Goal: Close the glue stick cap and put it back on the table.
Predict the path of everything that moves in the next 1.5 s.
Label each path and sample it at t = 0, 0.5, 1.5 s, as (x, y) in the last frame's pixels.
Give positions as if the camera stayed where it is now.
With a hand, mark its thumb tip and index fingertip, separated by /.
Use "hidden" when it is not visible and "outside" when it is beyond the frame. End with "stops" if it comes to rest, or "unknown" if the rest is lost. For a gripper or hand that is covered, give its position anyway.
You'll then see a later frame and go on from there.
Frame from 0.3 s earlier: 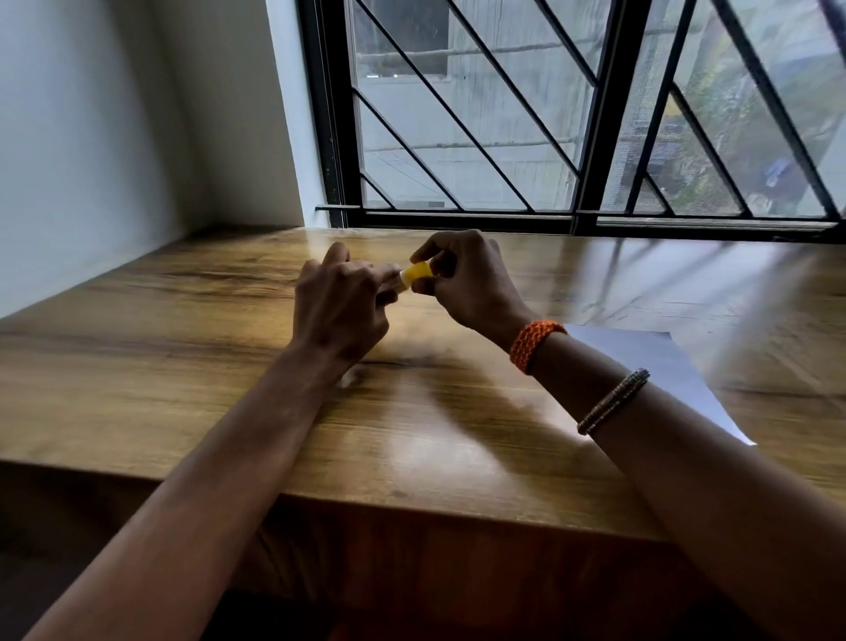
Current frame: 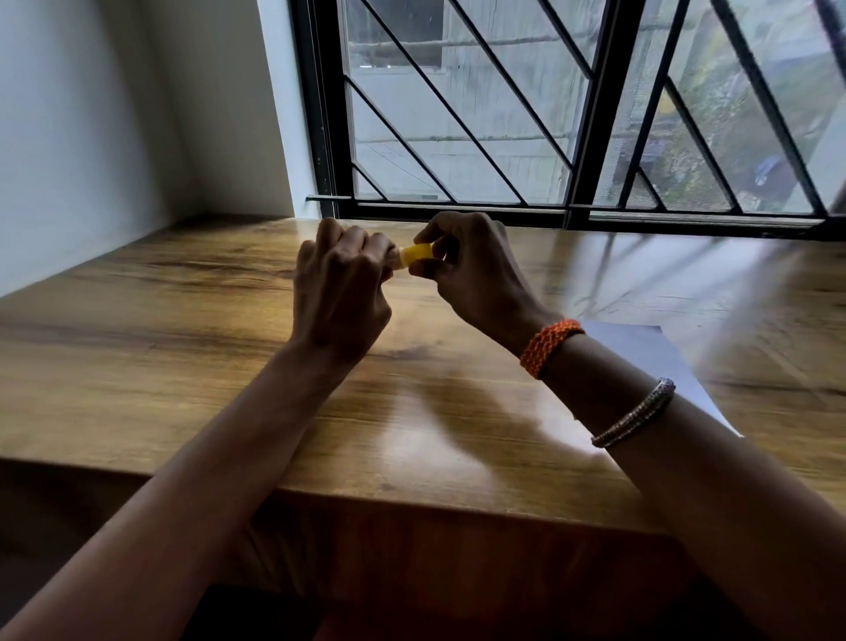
glue stick tube: (393, 260) (407, 266) (445, 311)
yellow glue stick cap: (418, 254) (433, 259) (445, 270)
left hand: (375, 265)/(374, 245) (391, 271)/(392, 258) (458, 308)/(448, 290)
right hand: (413, 265)/(418, 243) (423, 256)/(427, 259) (561, 385)/(577, 330)

